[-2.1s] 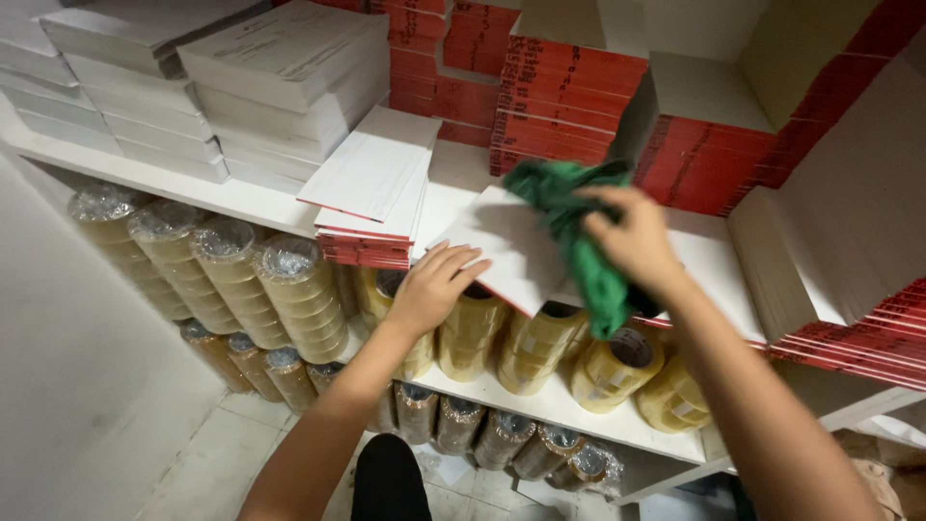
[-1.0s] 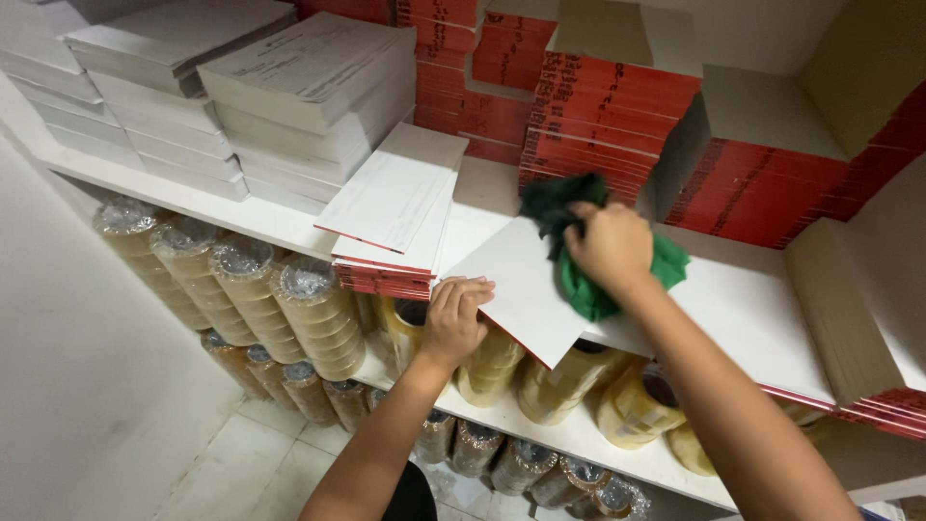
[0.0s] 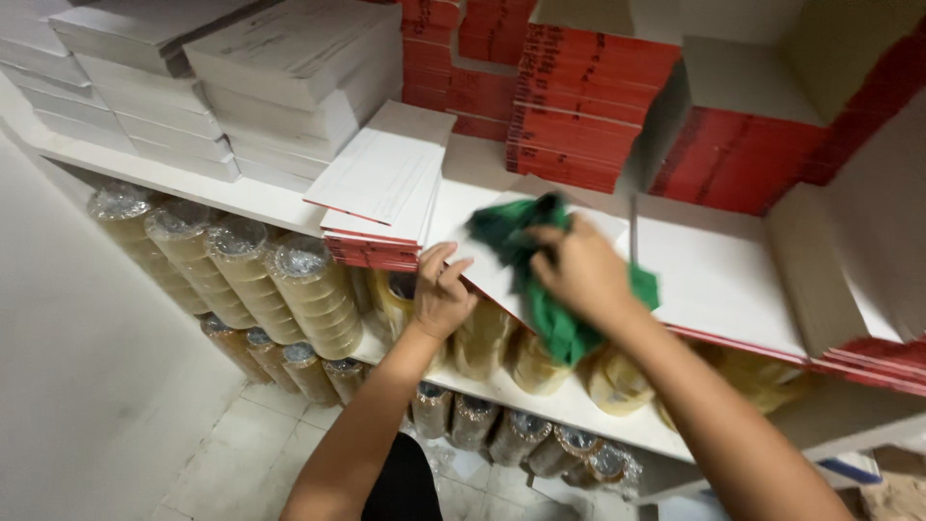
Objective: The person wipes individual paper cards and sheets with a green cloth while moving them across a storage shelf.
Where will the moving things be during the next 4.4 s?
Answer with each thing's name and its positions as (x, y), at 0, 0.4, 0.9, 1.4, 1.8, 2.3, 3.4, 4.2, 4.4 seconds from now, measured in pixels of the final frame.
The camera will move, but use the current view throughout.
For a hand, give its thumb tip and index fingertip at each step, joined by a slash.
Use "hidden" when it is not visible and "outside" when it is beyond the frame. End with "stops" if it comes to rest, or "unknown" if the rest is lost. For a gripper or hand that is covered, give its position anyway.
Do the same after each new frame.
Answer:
green cloth: (547, 272) (676, 208) (665, 201) (583, 223) (507, 243) (508, 255) (542, 235) (541, 235) (530, 227)
wide white pad with brown back: (524, 263) (544, 222) (545, 229) (523, 236) (568, 231) (569, 234) (716, 284) (710, 264) (709, 270)
left hand: (480, 275)/(473, 263) (466, 243)/(499, 204) (502, 222)/(487, 211) (477, 229)/(467, 224) (471, 213)/(467, 233) (479, 212)/(470, 236) (729, 353)/(793, 363) (749, 401)/(776, 318) (758, 333)/(764, 260)
right hand: (539, 265)/(532, 245) (713, 211)/(700, 173) (679, 204)/(683, 171) (570, 210)/(570, 197) (506, 231)/(500, 211) (504, 242)/(495, 218) (535, 227)/(538, 207) stops

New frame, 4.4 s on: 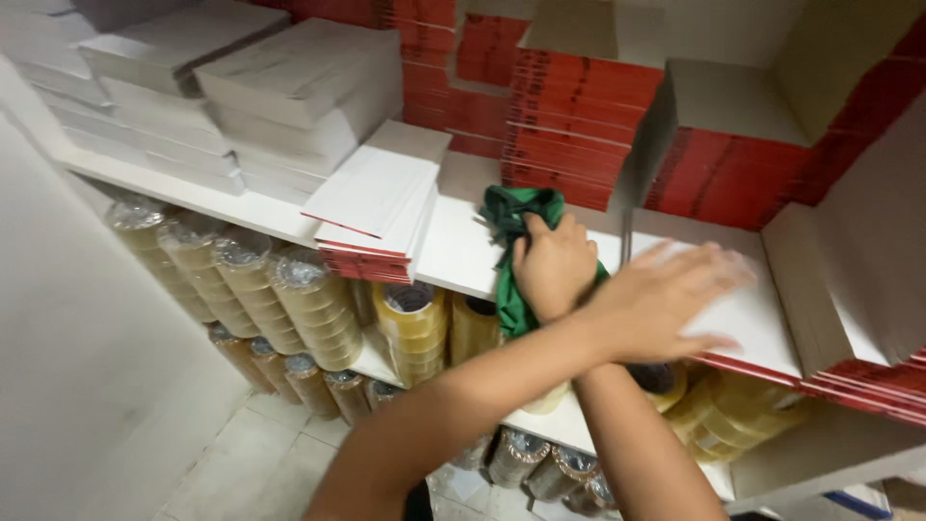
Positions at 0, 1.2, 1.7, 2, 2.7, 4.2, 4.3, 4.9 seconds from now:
green cloth: (521, 246) (755, 191) (525, 271) (567, 262) (494, 297) (505, 278) (505, 273) (506, 269)
narrow white pad with red edge: (379, 177) (556, 267) (536, 267) (524, 271) (551, 269) (550, 248) stops
left hand: (745, 360)/(752, 284) (474, 296)/(510, 275) (476, 289)/(478, 283) (496, 292)/(483, 276) (474, 278)/(471, 282) (461, 255)/(452, 232) (456, 248)/(450, 231) (462, 237)/(450, 229)
right hand: (524, 248)/(529, 229) (791, 206)/(799, 175) (511, 263)/(505, 246) (551, 246)/(558, 234) (492, 287)/(484, 267) (501, 262)/(495, 241) (506, 259)/(497, 240) (506, 258)/(502, 240)

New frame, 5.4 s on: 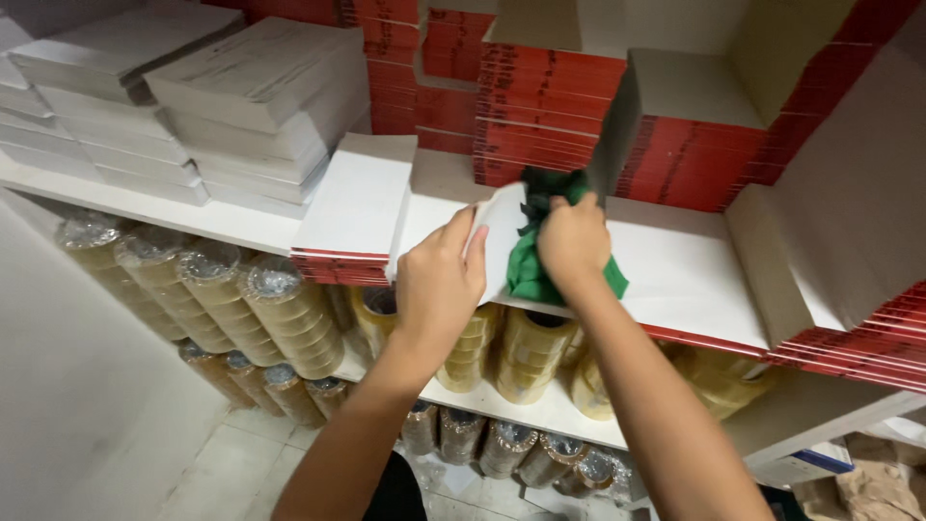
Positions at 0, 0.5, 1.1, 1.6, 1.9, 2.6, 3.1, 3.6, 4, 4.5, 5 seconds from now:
green cloth: (550, 239) (524, 246) (528, 249) (523, 246) (524, 248) (598, 228) (494, 278) (485, 287) (532, 241) (569, 275) (617, 216)
narrow white pad with red edge: (499, 239) (695, 294) (703, 268) stops
narrow white pad with red edge: (357, 192) (357, 192) (357, 192) (357, 192) (362, 218) (512, 267) (521, 247) (519, 247) (500, 261) (505, 265) (497, 224)
left hand: (484, 237)/(478, 218) (753, 365)/(768, 351) (763, 394)/(760, 291) (451, 240)/(404, 183) (407, 299)/(393, 235) (528, 303)/(549, 286) (478, 306)/(448, 287) (466, 290)/(443, 283) (475, 298)/(454, 279) (475, 303)/(481, 274) (445, 233)/(452, 238)
right hand: (556, 221)/(557, 219) (521, 235)/(522, 228) (516, 236)/(522, 219) (515, 235)/(520, 220) (514, 234)/(519, 216) (598, 221)/(590, 195) (478, 276)/(464, 256) (472, 287)/(457, 262) (519, 228)/(518, 209) (574, 266)/(559, 242) (638, 216)/(633, 186)

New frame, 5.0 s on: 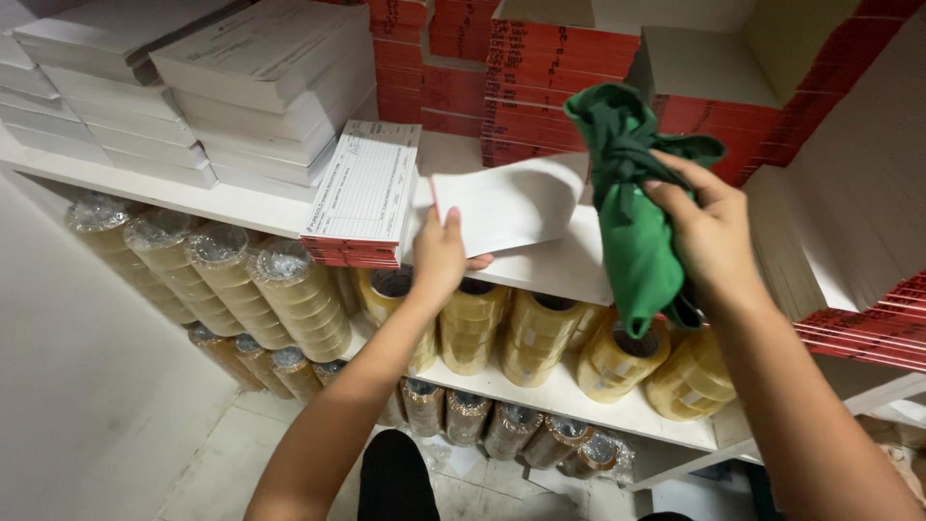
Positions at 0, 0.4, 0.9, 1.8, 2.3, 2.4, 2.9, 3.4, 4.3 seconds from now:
green cloth: (631, 195) (547, 233) (562, 208) (485, 268) (544, 230) stops
narrow white pad with red edge: (506, 205) (486, 241) (488, 238) (512, 226) (463, 191) (519, 149) (712, 257) (722, 250) (719, 252)
left hand: (455, 214)/(462, 220) (463, 261)/(452, 255) (462, 285)/(442, 263) (455, 272)/(456, 256) (429, 299)/(402, 265) (469, 275)/(458, 219) (712, 327)/(762, 312) (724, 338)/(729, 260) (461, 213)/(398, 167)
right hand: (653, 195)/(648, 164) (549, 220)/(537, 195) (554, 197)/(553, 184) (472, 262)/(456, 238) (541, 205)/(541, 201) (531, 205)/(533, 206) (535, 212)/(538, 198) stops

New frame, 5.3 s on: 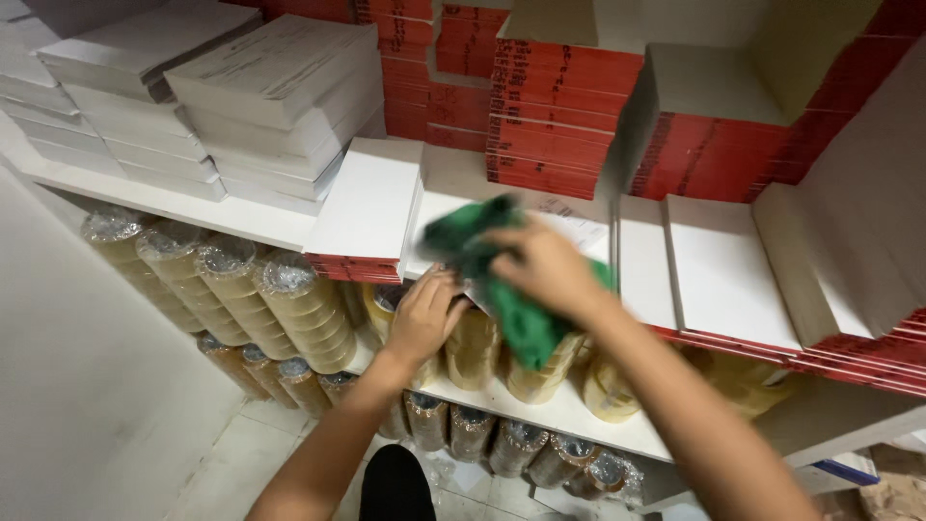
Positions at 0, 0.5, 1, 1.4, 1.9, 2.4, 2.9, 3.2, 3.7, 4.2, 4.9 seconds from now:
green cloth: (509, 275) (543, 242) (609, 208) (550, 239) (569, 232) (546, 248) (540, 212) (557, 247) (556, 247) (555, 240) (555, 255)
printed form pad with red edge: (528, 249) (493, 266) (502, 247) (484, 261) (488, 263) (488, 267) (627, 173) (726, 277) stops
left hand: (483, 302)/(471, 286) (479, 288)/(470, 289) (465, 270)/(468, 264) (449, 290)/(437, 279) (455, 289)/(439, 273) (452, 294)/(436, 272) (559, 267)/(654, 245) (748, 337)/(799, 345) (769, 361)/(786, 316) (437, 284)/(372, 204) (396, 283)/(399, 240)
right hand: (496, 271)/(479, 246) (529, 227)/(526, 211) (635, 213)/(631, 185) (566, 238)/(558, 208) (557, 214)/(557, 195) (534, 237)/(531, 216) (547, 231)/(551, 222) (549, 230)/(550, 214) (548, 230)/(551, 214) (546, 229)/(550, 212) (549, 228)/(542, 208)

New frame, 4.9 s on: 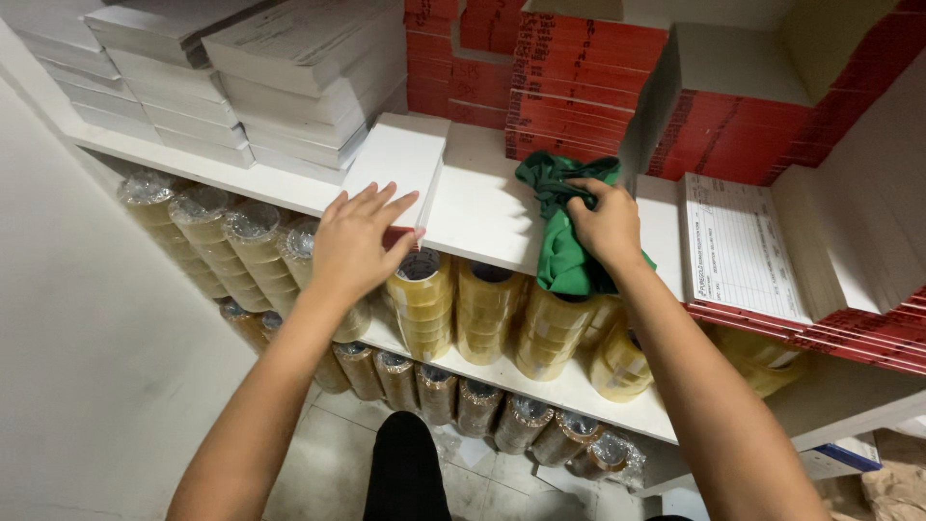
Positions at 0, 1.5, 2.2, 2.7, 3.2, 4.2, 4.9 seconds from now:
green cloth: (573, 224) (525, 227) (498, 254) (496, 259) (544, 235) (515, 240) (574, 213)
narrow white pad with red edge: (394, 171) (503, 220) (529, 214) (531, 215) (503, 226) (545, 214) (513, 228)
left hand: (420, 243)/(424, 202) (482, 256)/(472, 252) (471, 257)/(461, 263) (464, 252)/(457, 263) (468, 258)/(471, 257) (468, 230)/(467, 229) (464, 222)/(459, 213)
right hand: (568, 198)/(562, 178) (509, 221)/(503, 205) (486, 240)/(475, 223) (480, 248)/(471, 229) (532, 224)/(525, 209) (510, 230)/(497, 211) (572, 207)/(564, 186)

